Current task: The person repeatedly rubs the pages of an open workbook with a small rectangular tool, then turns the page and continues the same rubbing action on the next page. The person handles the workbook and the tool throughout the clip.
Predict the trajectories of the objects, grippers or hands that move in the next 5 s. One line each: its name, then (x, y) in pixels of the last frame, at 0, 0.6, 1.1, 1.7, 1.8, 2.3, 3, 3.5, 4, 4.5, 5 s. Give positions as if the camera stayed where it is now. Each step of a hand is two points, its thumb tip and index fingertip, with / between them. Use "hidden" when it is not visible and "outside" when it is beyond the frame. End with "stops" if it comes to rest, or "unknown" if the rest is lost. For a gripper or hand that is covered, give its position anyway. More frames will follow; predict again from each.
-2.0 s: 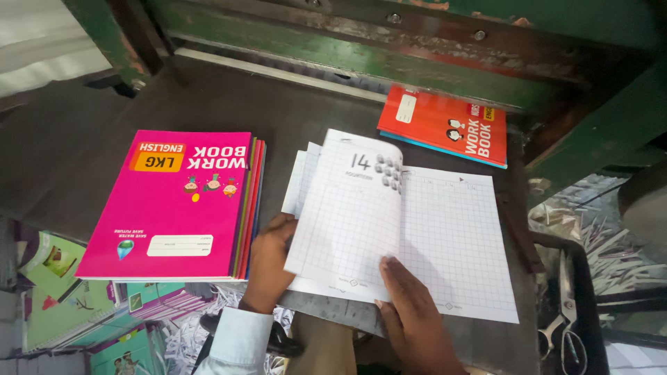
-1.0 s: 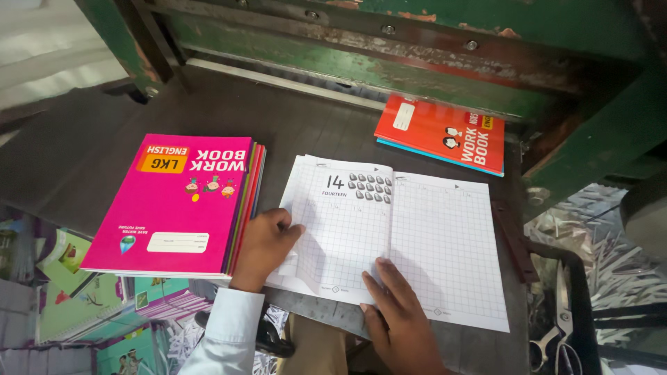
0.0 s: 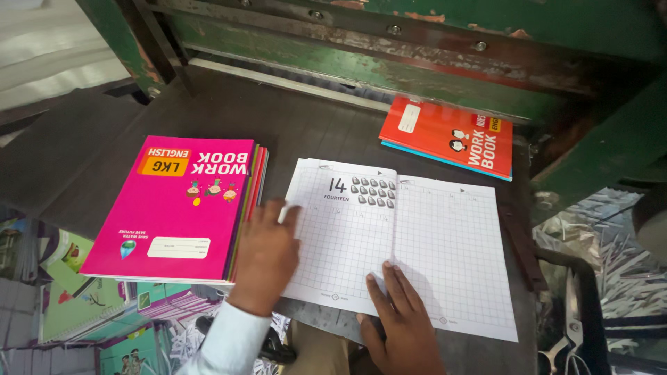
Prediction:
dark brown rectangular rubbing tool: (524, 251) (524, 251) (524, 251) (524, 251) (514, 239) (503, 231) (397, 249) (393, 228) (390, 196) (388, 170) (380, 184)
left hand: (296, 247)/(294, 210) (371, 302)/(367, 260) (380, 315)/(365, 260) (381, 322)/(364, 261) (381, 322)/(364, 261) (381, 322)/(364, 261) (379, 324)/(365, 261) (379, 321)/(363, 260) stops
right hand: (362, 317)/(372, 281) (365, 317)/(390, 263) (396, 303)/(404, 261) (511, 254)/(519, 235) (514, 252)/(519, 237) (514, 249)/(517, 227) (419, 272)/(403, 254) (414, 249)/(397, 234) (411, 217)/(394, 205) (410, 189)/(394, 180) (410, 203)/(390, 185)

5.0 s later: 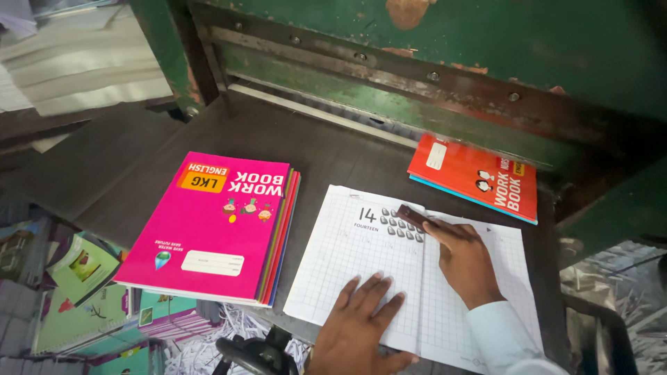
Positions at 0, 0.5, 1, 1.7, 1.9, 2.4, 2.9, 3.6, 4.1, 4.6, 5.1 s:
dark brown rectangular rubbing tool: (425, 224) (418, 254) (420, 287) (418, 290) (418, 292) (416, 294) (415, 303) (420, 336) (423, 361) (424, 374) (457, 341)
left hand: (412, 360)/(398, 295) (411, 365)/(388, 298) (412, 372)/(385, 285) (414, 368)/(384, 282) (413, 369)/(383, 282) (412, 371)/(382, 282) (411, 370)/(383, 281) (412, 368)/(383, 282) (415, 369)/(384, 282) (413, 370)/(385, 282) (417, 365)/(387, 286)
right hand: (445, 243)/(427, 223) (441, 266)/(426, 247) (441, 296)/(424, 274) (439, 297)/(426, 274) (431, 296)/(426, 276) (437, 297)/(425, 276) (435, 304)/(423, 284) (437, 333)/(424, 311) (442, 354)/(427, 333) (449, 374)/(431, 348) (469, 346)/(461, 324)

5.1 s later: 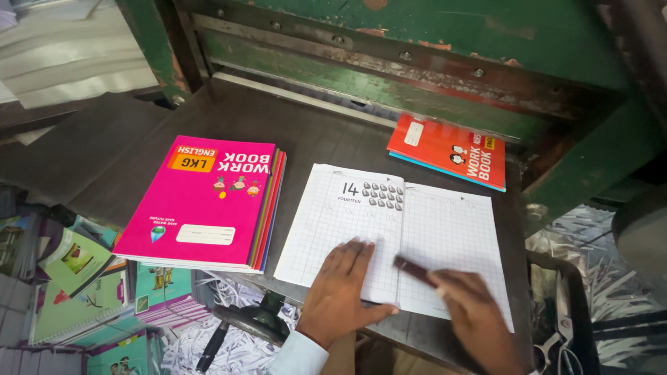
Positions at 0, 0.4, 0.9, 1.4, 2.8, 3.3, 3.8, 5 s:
dark brown rectangular rubbing tool: (425, 276) (513, 240) (520, 248) (512, 250) stops
right hand: (440, 292)/(433, 273) (515, 252)/(519, 242) (513, 254)/(518, 250) (500, 269)/(518, 253) (437, 314)/(496, 288) (434, 307)/(471, 276) (415, 294)/(444, 255) (386, 310)/(409, 263)

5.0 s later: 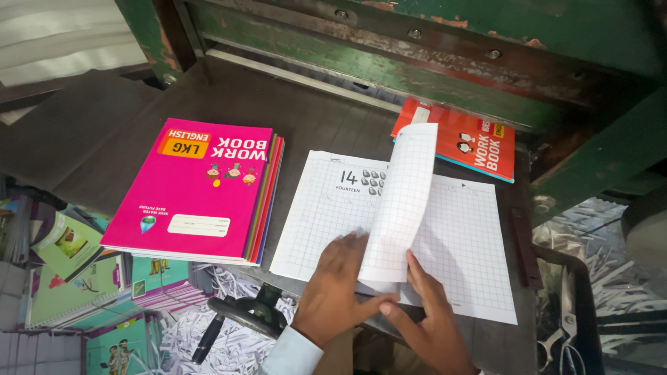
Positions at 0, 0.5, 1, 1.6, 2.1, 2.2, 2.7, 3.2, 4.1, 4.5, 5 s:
left hand: (390, 297)/(359, 236) (339, 255)/(311, 223) (324, 266)/(307, 231) (318, 257)/(317, 248) (311, 260)/(311, 244) (311, 261)/(311, 244) (309, 257)/(306, 243) (393, 290)/(388, 241) (394, 300)/(382, 248) stops
right hand: (387, 305)/(411, 257) (376, 313)/(415, 252) (383, 296)/(405, 257) (403, 274)/(403, 248) (402, 272)/(406, 239) (400, 271)/(403, 237) (384, 273)/(399, 239) (389, 272)/(398, 237) (400, 261)/(411, 232) (408, 258)/(415, 232) (520, 251)/(538, 234)

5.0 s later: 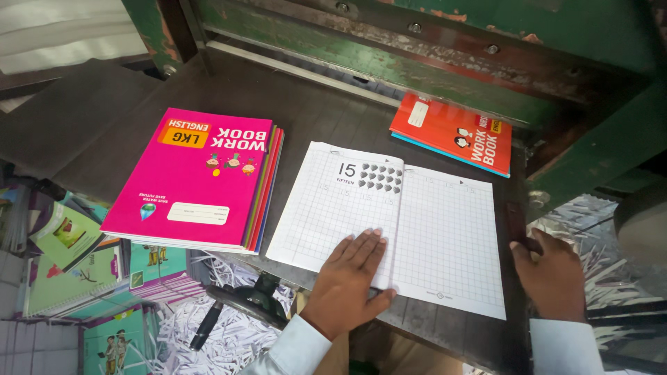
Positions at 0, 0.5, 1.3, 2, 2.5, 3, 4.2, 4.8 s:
dark brown rectangular rubbing tool: (518, 231) (518, 232) (395, 227) (389, 207) (390, 185) (394, 165) (388, 174) (385, 195)
left hand: (392, 290)/(380, 241) (391, 290)/(379, 241) (391, 292)/(376, 242) (389, 291)/(377, 242) (389, 291)/(377, 242) (389, 290)/(376, 241) (384, 290)/(372, 238) (384, 291)/(366, 232)
right hand: (515, 244)/(533, 228) (514, 244)/(524, 226) (418, 244)/(400, 224) (409, 220)/(396, 208) (411, 197)/(397, 186) (413, 176)/(400, 167) (414, 184)/(398, 167) (414, 203)/(395, 188)

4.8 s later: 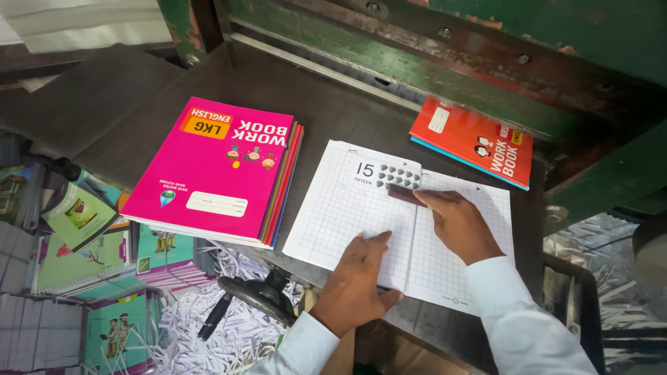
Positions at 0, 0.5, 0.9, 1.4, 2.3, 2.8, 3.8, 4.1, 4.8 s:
dark brown rectangular rubbing tool: (417, 198) (416, 217) (411, 230) (409, 250) (408, 284) (410, 288) (497, 251) (524, 240) (528, 239)
left hand: (400, 293)/(386, 233) (399, 296)/(377, 221) (399, 295)/(376, 219) (398, 294)/(376, 219) (397, 293)/(384, 225) (397, 300)/(399, 247) (405, 296)/(412, 260) (413, 292)/(410, 251) (411, 284)/(401, 244)
right hand: (435, 208)/(417, 192) (434, 228)/(415, 210) (434, 243)/(413, 224) (433, 264)/(413, 245) (435, 296)/(410, 275) (439, 303)/(411, 282) (507, 270)/(505, 249) (527, 255)/(533, 235) (518, 250)/(530, 239)

